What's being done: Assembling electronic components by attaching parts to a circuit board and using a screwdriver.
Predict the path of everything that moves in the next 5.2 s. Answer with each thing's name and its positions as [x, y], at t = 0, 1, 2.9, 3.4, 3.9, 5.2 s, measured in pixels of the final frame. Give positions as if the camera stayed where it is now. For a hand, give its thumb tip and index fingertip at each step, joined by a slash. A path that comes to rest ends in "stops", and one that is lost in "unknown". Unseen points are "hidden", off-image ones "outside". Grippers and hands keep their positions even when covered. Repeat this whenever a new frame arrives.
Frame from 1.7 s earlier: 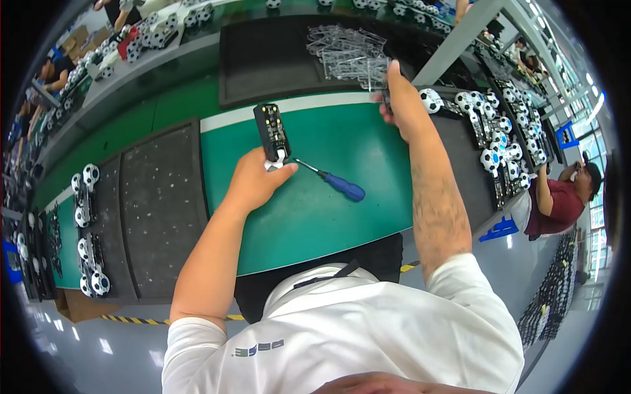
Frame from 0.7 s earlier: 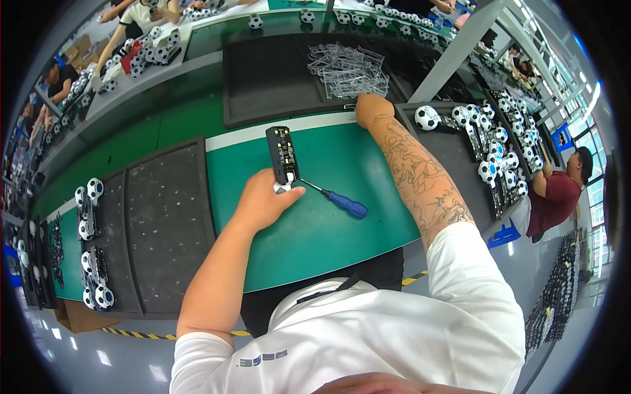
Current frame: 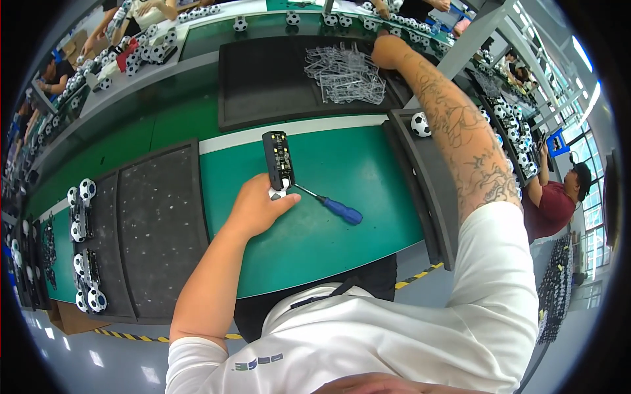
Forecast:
soccer-ball gadget with black circuit-board body: [279, 164] [318, 214] [437, 149] [445, 173] [445, 173] [437, 137]
left hand: [293, 199]/[284, 191] [306, 244]/[311, 221] [299, 210]/[303, 199] [300, 211]/[303, 199] stops
right hand: [378, 53]/[376, 45] [338, 220]/[326, 191] [454, 139]/[447, 121] [444, 134]/[442, 126] [435, 142]/[434, 127] [444, 151]/[443, 127]

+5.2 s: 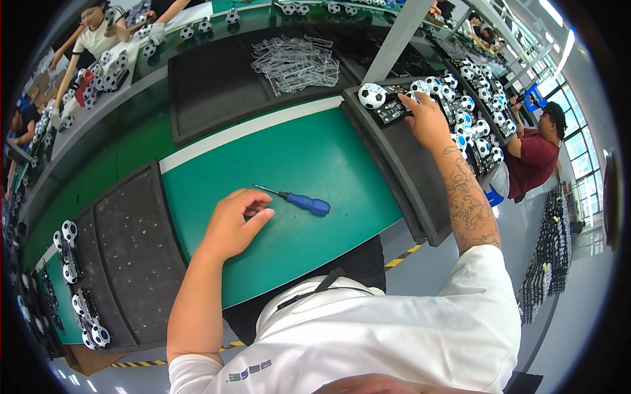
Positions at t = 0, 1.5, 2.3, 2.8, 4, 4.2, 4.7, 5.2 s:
soccer-ball gadget with black circuit-board body: [96, 323] [96, 323] [89, 282] [297, 222] [199, 184] [192, 185] [202, 179] [198, 179]
blue-handled screwdriver: [298, 200] [298, 200] [331, 193] [350, 195] [267, 208] [265, 211] [266, 214] [262, 215]
clear plastic cover: hidden hidden hidden [312, 201] [207, 165] [197, 169] stops
left hand: [267, 215]/[267, 204] [247, 185]/[243, 183] [110, 294]/[100, 296] [291, 238]/[277, 215] [241, 183]/[243, 180] [238, 190]/[236, 181] [246, 198]/[237, 184] [245, 199]/[235, 184]
right hand: [410, 122]/[404, 97] [315, 207]/[309, 195] [310, 208]/[312, 205] [332, 184]/[330, 181] [285, 222]/[270, 200] [279, 222]/[262, 199] [281, 225]/[262, 214] [277, 221]/[260, 219]

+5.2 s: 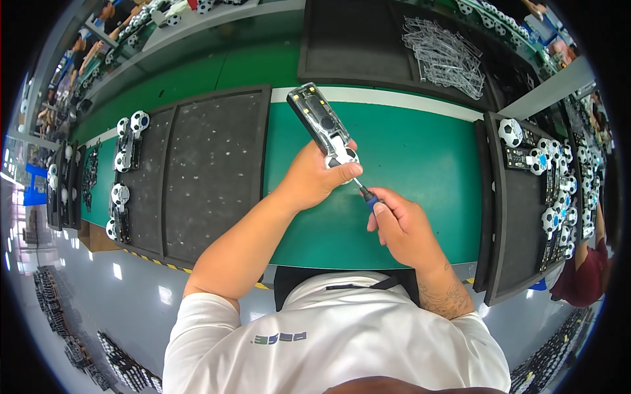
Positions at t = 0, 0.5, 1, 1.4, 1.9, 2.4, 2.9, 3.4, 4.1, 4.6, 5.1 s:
soccer-ball gadget with black circuit-board body: [325, 130] [330, 133] [348, 139] [344, 140] [320, 129] [316, 127] [321, 132] [308, 129] [334, 138] [344, 144] [324, 132]
blue-handled screwdriver: [370, 197] [374, 200] [396, 199] [385, 196] [375, 186] [373, 186] [371, 190] [374, 181] [379, 196] [392, 193] [399, 190]
clear plastic cover: [319, 116] [323, 119] [328, 125] [327, 127] [305, 117] [303, 116] [309, 118] [303, 114] [338, 128] [351, 138] [332, 123]
left hand: [359, 171]/[351, 149] [360, 177]/[353, 154] [355, 186]/[353, 166] [353, 177]/[352, 162] [346, 162]/[345, 145] [347, 164]/[341, 144] [351, 160]/[344, 147] [344, 151]/[341, 141] [362, 188]/[356, 160] [345, 178]/[343, 160] [341, 174]/[337, 156]
right hand: [380, 209]/[363, 198] [382, 209]/[365, 203] [384, 205]/[368, 202] [374, 205]/[360, 206] [373, 195]/[359, 198] [370, 192]/[356, 193] [366, 193]/[353, 195] [377, 190]/[364, 188] [381, 202]/[371, 196] [394, 197]/[385, 203] [409, 197]/[403, 199]

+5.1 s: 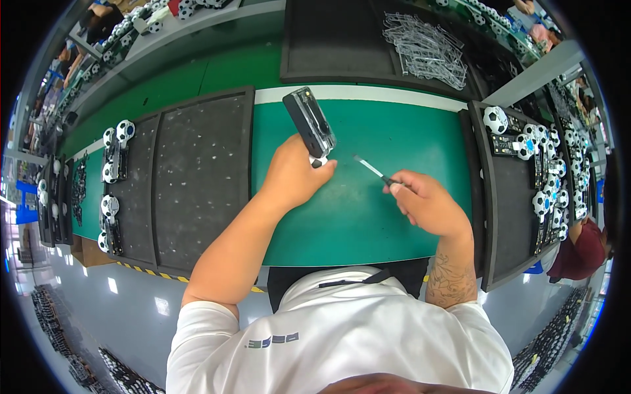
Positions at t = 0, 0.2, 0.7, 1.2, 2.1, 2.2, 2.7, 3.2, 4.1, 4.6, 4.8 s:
soccer-ball gadget with black circuit-board body: [311, 128] [328, 138] [358, 171] [361, 186] [358, 190] [359, 190] [341, 157] [349, 167] [346, 157] stops
blue-handled screwdriver: [389, 182] [392, 161] [368, 180] stops
clear plastic cover: [318, 120] [334, 133] [369, 168] [373, 182] [372, 187] [373, 187] [412, 154] [395, 189] [563, 175] [567, 83] [560, 88]
small black plastic insert: hidden hidden hidden hidden hidden hidden [411, 161] [400, 195] hidden hidden hidden
left hand: [329, 171]/[325, 153] [339, 176]/[336, 155] [344, 200]/[363, 155] [339, 218]/[367, 170] [337, 229]/[363, 183] [334, 228]/[360, 182] [335, 199]/[350, 158] [339, 209]/[357, 169] [338, 200]/[353, 158] stops
right hand: [399, 189]/[393, 192] [392, 180]/[404, 154] [360, 201]/[376, 169] [365, 211]/[379, 194] [363, 215]/[361, 203] [367, 214]/[364, 203] [409, 175]/[397, 156] [412, 209]/[394, 193] [568, 189]/[563, 190] [564, 80]/[560, 75] [560, 91]/[556, 87]

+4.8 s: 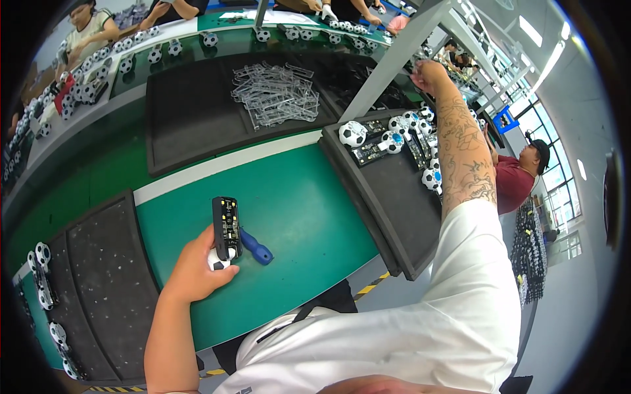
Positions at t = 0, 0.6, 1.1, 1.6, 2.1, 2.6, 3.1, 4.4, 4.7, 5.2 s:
soccer-ball gadget with black circuit-board body: [226, 233] [229, 234] [229, 235] [220, 252] [221, 262] [222, 266] hidden [223, 264] stops
clear plastic cover: [417, 67] [333, 73] hidden hidden hidden hidden hidden hidden hidden hidden
left hand: [230, 273]/[229, 229] [232, 272]/[232, 230] [233, 275]/[233, 230] [226, 289]/[224, 248] [232, 294]/[227, 256] [231, 298]/[224, 260] unknown
right hand: [418, 70]/[413, 68] [361, 78]/[356, 80] [393, 118]/[399, 123] [413, 103]/[419, 105] [388, 105]/[388, 106] [377, 105]/[380, 108] [388, 96]/[393, 100] [380, 114]/[380, 116] [390, 124]/[388, 122] [381, 119]/[382, 119]

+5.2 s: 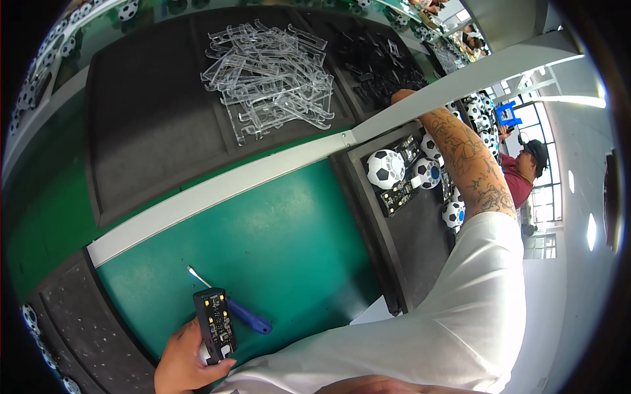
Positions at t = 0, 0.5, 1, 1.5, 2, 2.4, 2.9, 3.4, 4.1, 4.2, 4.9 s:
soccer-ball gadget with black circuit-board body: [215, 329] [210, 327] [209, 325] [210, 327] [212, 327] [212, 324] [212, 319] [202, 312] [400, 307] [424, 289] [404, 212]
right hand: [395, 105]/[395, 104] [424, 82]/[423, 82] [427, 95]/[434, 92] [418, 96]/[422, 95] [402, 104]/[401, 103] [412, 100]/[410, 103] [441, 75]/[443, 75] [488, 285]/[478, 299] [452, 292]/[444, 281] [480, 274]/[473, 264] [418, 221]/[422, 191]

